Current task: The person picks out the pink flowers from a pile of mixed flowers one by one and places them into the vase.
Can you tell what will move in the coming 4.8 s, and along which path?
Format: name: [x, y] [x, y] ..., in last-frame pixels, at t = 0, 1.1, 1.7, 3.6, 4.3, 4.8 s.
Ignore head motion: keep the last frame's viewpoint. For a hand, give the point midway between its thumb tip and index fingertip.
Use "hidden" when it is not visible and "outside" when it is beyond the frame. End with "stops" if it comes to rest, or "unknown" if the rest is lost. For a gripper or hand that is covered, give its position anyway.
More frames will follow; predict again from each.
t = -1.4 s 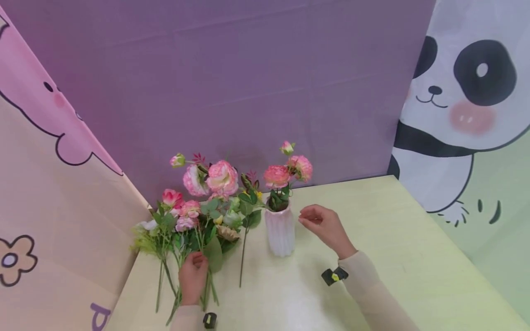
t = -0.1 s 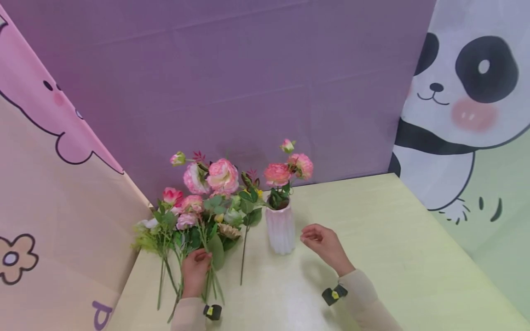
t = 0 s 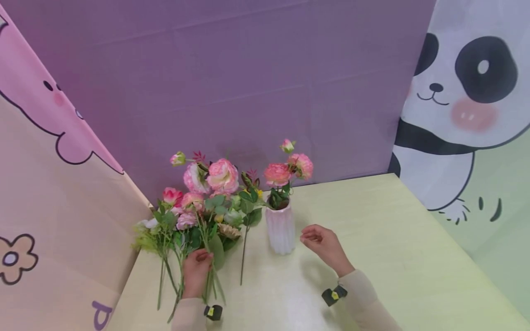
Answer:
coral-pink peony stem with bud: [198, 223] [201, 219] [192, 218] [300, 214] [318, 213] [315, 201]
left hand: [211, 253] [227, 253] [227, 252] [269, 257] [282, 250] [284, 245]
right hand: [302, 236] [299, 241] [296, 244] [289, 251] [283, 243] [283, 239]

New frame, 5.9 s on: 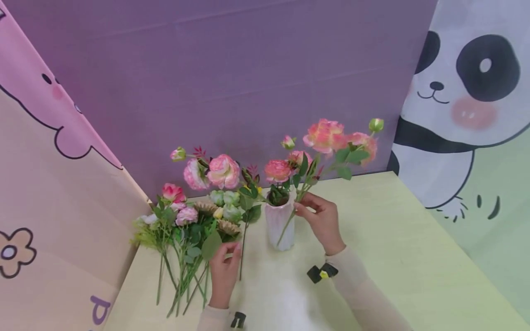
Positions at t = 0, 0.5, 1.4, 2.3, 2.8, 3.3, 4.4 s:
coral-pink peony stem with bud: [322, 164] [325, 145] [341, 124] [329, 138] [300, 148] [284, 155] [292, 168]
left hand: [241, 245] [233, 249] [230, 252] stops
right hand: [296, 200] [300, 179] [307, 155] [294, 167] [281, 182] [273, 193] [286, 187]

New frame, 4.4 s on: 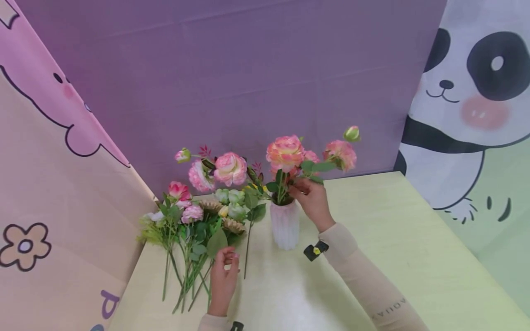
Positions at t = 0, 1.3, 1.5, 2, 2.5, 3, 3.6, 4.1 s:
coral-pink peony stem with bud: [298, 167] [308, 180] stops
deep pink single rose stem: [173, 214] [173, 214] [173, 214] [173, 214] [173, 214] [174, 216] [175, 216] [168, 202]
left hand: [238, 252] [231, 253] [225, 254] [188, 255] [165, 270] [168, 277] [178, 274] [187, 261]
right hand: [291, 186] [298, 202] [303, 206] [310, 222] [311, 229] [313, 232] stops

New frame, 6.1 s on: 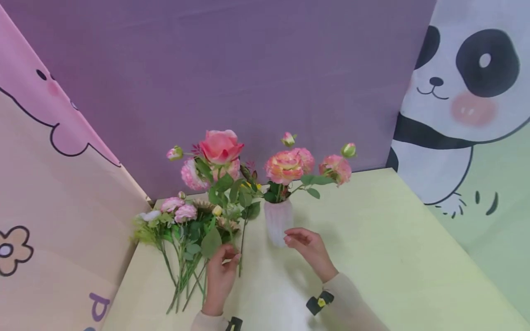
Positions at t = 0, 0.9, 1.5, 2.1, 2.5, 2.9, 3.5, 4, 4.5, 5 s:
deep pink single rose stem: [225, 191] [266, 192] [292, 197] [296, 184] [311, 160] [320, 143] [341, 125] [340, 139] [327, 162] [319, 170]
left hand: [241, 252] [269, 257] [283, 259] [272, 256] [242, 253] [235, 255] [232, 255] [231, 257] stops
right hand: [287, 237] [279, 223] [283, 227] [285, 216] [295, 192] [297, 174] [310, 156] [310, 166] [298, 182] [293, 186]

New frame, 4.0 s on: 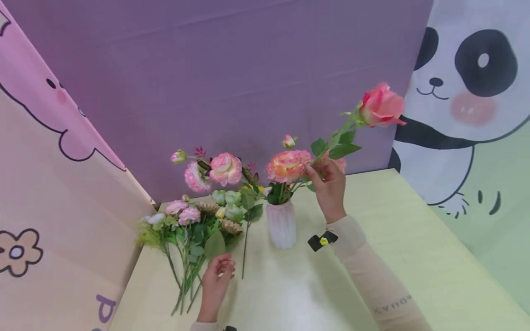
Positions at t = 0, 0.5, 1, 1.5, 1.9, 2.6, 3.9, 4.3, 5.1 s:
deep pink single rose stem: [340, 141] [327, 163] [319, 172] [326, 172] [320, 177] [308, 180] stops
light pink peony stem with bud: [186, 233] [186, 233] [186, 233] [186, 233] [186, 233] [186, 233] [186, 233] [186, 233] [185, 222]
left hand: [233, 258] [234, 260] [236, 261] [238, 261] [239, 262] [234, 261] [185, 273] [190, 277] [201, 265]
right hand: [310, 167] [299, 183] [294, 187] [301, 184] [301, 186] [293, 192] [308, 218] [306, 224] [302, 233]

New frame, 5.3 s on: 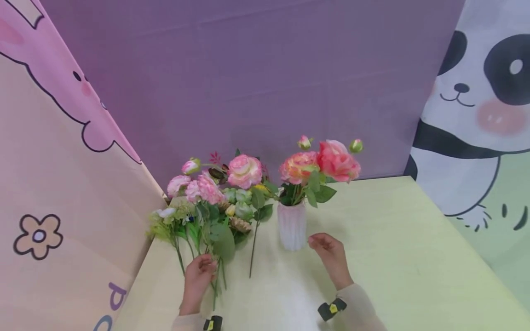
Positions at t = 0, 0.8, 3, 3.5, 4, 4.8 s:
light pink peony stem with bud: [199, 213] [208, 221] [234, 268] [260, 263] [271, 214] [264, 152]
left hand: [216, 259] [249, 268] [278, 268] unknown
right hand: [311, 238] [282, 249] [273, 264] [295, 243] [302, 216] [293, 187]

